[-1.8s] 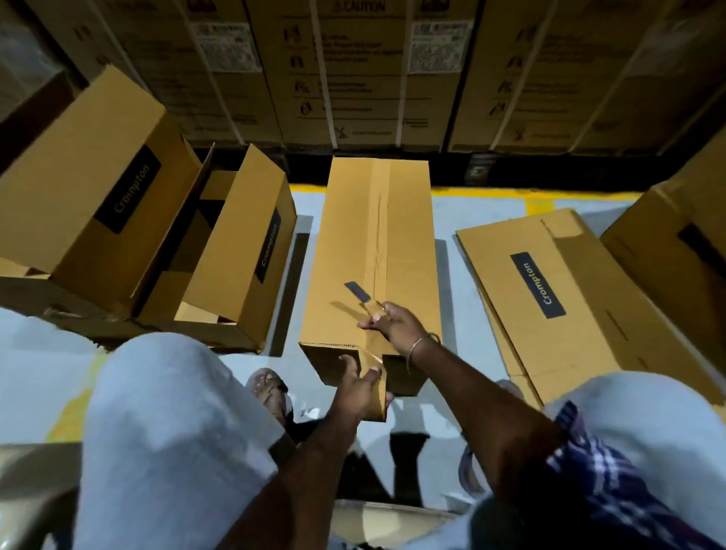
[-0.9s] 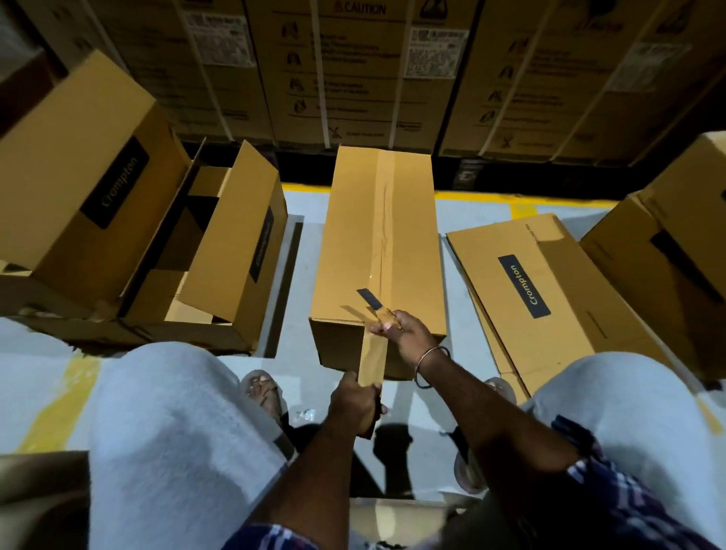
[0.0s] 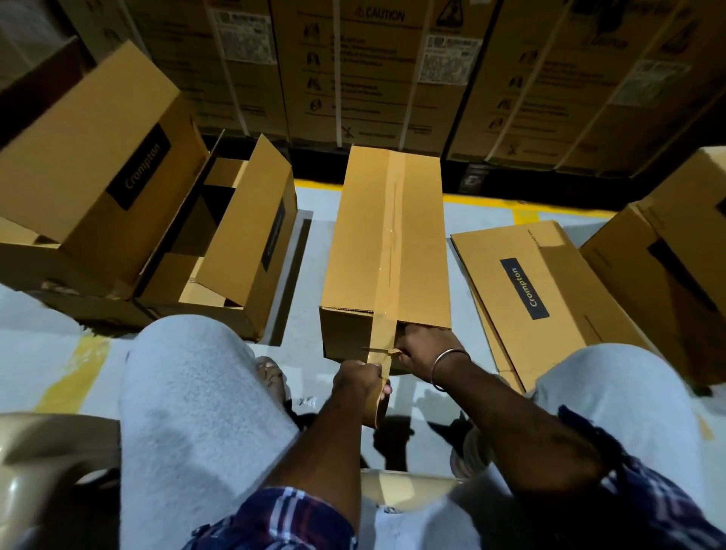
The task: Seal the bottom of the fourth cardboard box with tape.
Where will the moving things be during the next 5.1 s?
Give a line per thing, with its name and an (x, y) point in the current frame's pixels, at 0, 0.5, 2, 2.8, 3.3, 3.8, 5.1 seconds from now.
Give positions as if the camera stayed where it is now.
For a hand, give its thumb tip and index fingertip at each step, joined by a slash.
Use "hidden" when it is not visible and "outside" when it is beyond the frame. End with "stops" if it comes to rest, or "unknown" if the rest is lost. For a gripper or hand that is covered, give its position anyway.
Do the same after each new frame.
brown packing tape roll: (374, 406) (372, 399) (330, 275) (332, 275) (334, 275) (331, 278) (369, 276)
blade with tape-wrapped handle: (388, 352) (393, 352) (426, 277) (426, 277) (426, 277) (426, 277) (436, 254)
left hand: (377, 364)/(375, 373) (373, 367)/(374, 372) (352, 249)/(345, 253) (350, 252)/(344, 256) (351, 255)/(345, 261) (350, 258)/(343, 262) (389, 287)/(384, 263)
right hand: (398, 352)/(401, 350) (411, 354)/(413, 349) (382, 323)/(381, 315) (380, 327)/(377, 294) (381, 323)/(378, 300) (377, 299)/(385, 293) (440, 259)/(435, 258)

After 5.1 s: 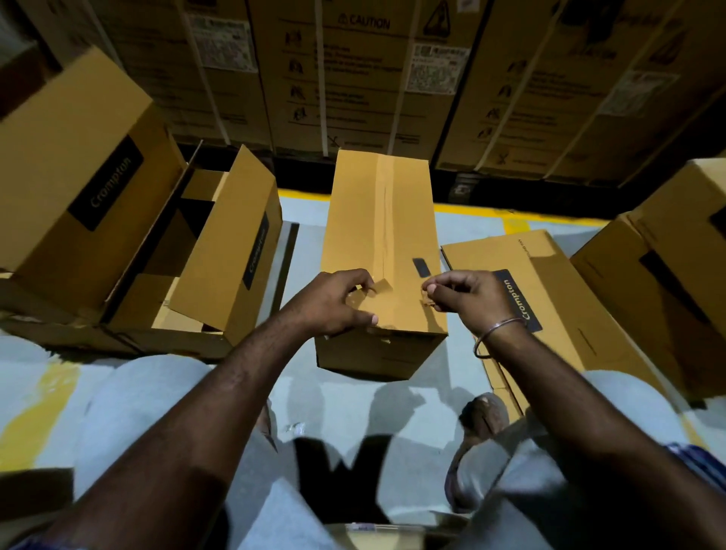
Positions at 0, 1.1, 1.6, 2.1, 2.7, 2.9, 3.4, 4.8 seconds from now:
brown packing tape roll: (355, 306) (224, 323) (217, 318) (219, 317) (220, 322) (222, 321) (228, 317) (232, 298)
blade with tape-wrapped handle: (427, 279) (540, 330) hidden hidden (339, 308) (300, 324) (288, 313) (366, 273)
left hand: (376, 318)/(371, 292) (258, 314)/(256, 314) (251, 307)/(249, 311) (252, 306)/(250, 309) (263, 304)/(244, 314) (262, 305)/(242, 312) (265, 303)/(246, 308) (262, 275)/(251, 279)
right hand: (431, 287)/(426, 286) (531, 335)/(538, 344) (495, 342)/(499, 341) (443, 355)/(451, 363) (344, 331)/(335, 326) (293, 344)/(295, 348) (276, 334)/(277, 336) (304, 317)/(304, 313)

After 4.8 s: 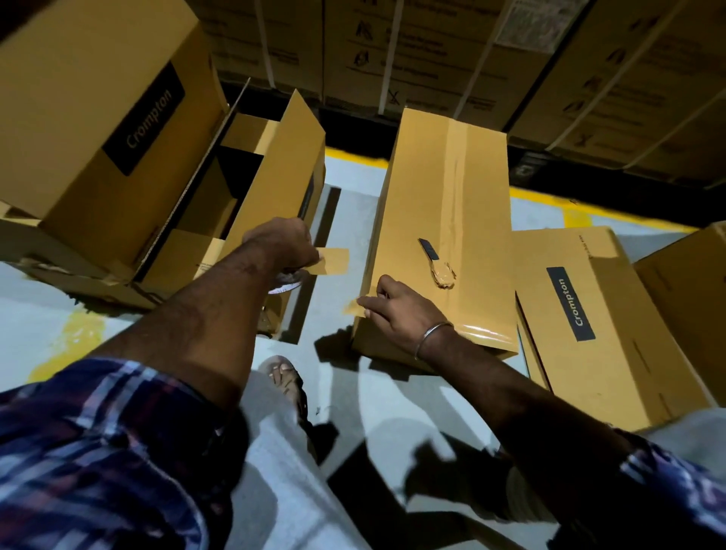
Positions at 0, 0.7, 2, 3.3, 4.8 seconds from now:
brown packing tape roll: (286, 277) (291, 277) (287, 279) (297, 279) (303, 281)
left hand: (322, 254)/(308, 257) (327, 256)/(309, 257) (326, 256)/(308, 262) (337, 261)/(321, 267) (344, 265)/(327, 271)
right hand: (367, 309)/(363, 302) (370, 318)/(378, 305) (394, 328)/(407, 310) (466, 337)/(471, 332) (491, 354)/(508, 340)

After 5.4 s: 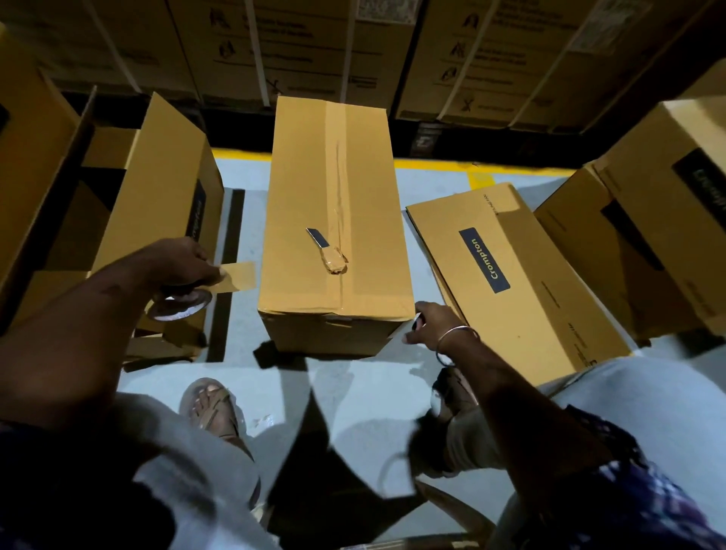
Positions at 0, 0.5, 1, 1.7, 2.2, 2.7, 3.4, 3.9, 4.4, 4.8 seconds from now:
taped cardboard box: (336, 213) (336, 213) (336, 213) (336, 213) (336, 213) (336, 213) (336, 213) (335, 215) (346, 242) (345, 252)
brown packing tape roll: (180, 301) (172, 304) (168, 305) (170, 303) (176, 301) (165, 303) (215, 266) (248, 247) (300, 298) (321, 308)
blade with tape-wrapped handle: (328, 252) (328, 252) (328, 252) (328, 252) (328, 252) (328, 252) (323, 248) (412, 237) (446, 229) (433, 220)
left hand: (222, 274)/(206, 283) (214, 275)/(198, 288) (209, 274)/(192, 286) (210, 274)/(194, 285) (213, 273)/(197, 285) (206, 277)/(196, 281) (249, 258)/(220, 239) (275, 241)/(251, 226) (325, 298)/(299, 284) (345, 302)/(313, 284)
right hand: (403, 344)/(413, 324) (419, 335)/(415, 336) (398, 324)/(407, 315) (421, 314)/(418, 299) (408, 327)/(413, 302) (383, 338)/(398, 329) (324, 265)/(339, 257) (402, 251)/(405, 255) (439, 244)/(442, 245) (431, 240)/(437, 237)

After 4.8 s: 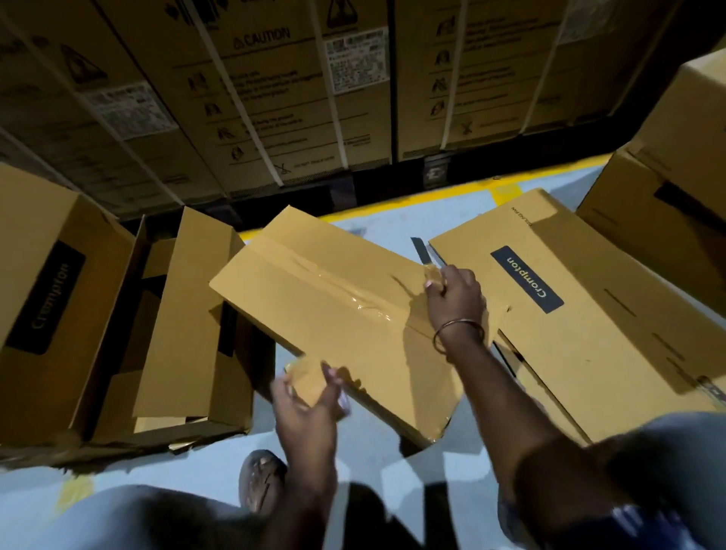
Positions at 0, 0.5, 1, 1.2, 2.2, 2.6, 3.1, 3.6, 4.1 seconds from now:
taped cardboard box: (346, 315) (367, 323) (371, 299) (353, 285) (343, 271) (348, 266) stops
brown packing tape roll: (315, 386) (360, 218) (347, 213) (285, 240) (280, 335) (301, 380) (324, 321) (340, 322) (334, 328)
blade with tape-wrapped handle: (429, 264) (425, 286) (422, 308) (437, 226) (420, 309) (377, 267) (381, 254) (350, 248) (349, 263)
left hand: (339, 375)/(305, 362) (368, 246)/(380, 215) (344, 235)/(349, 205) (296, 251)/(290, 231) (315, 345)/(288, 321) (316, 398)/(324, 359) (337, 374)/(357, 347) (341, 369)/(360, 344) (331, 378)/(359, 353)

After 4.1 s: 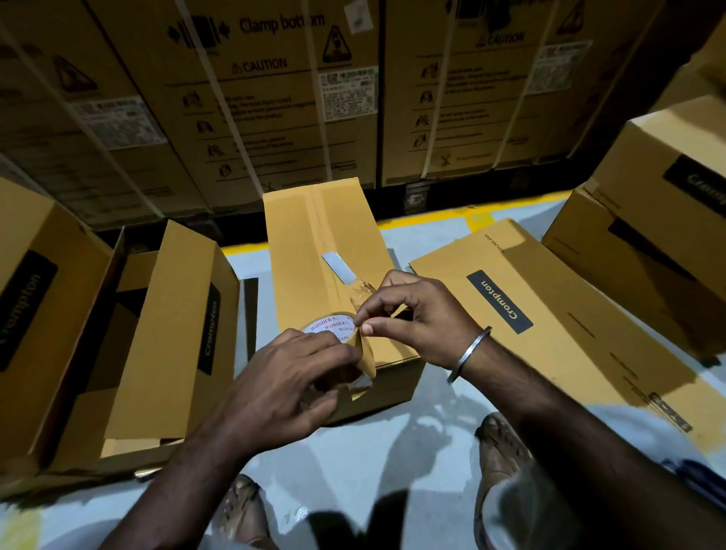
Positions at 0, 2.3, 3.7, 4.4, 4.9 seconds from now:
brown packing tape roll: (337, 344) (200, 412) (199, 401) (209, 378) (210, 379)
blade with tape-wrapped handle: (352, 282) hidden (253, 444) (342, 304) (335, 309)
left hand: (333, 392)/(362, 367) (219, 406)/(230, 393) (218, 375)/(209, 376) (219, 346)/(214, 358) (225, 344)/(220, 352)
right hand: (364, 326)/(358, 317) (450, 359)/(465, 364) (257, 463)/(266, 459) (345, 318)/(357, 308) (287, 374)/(285, 371)

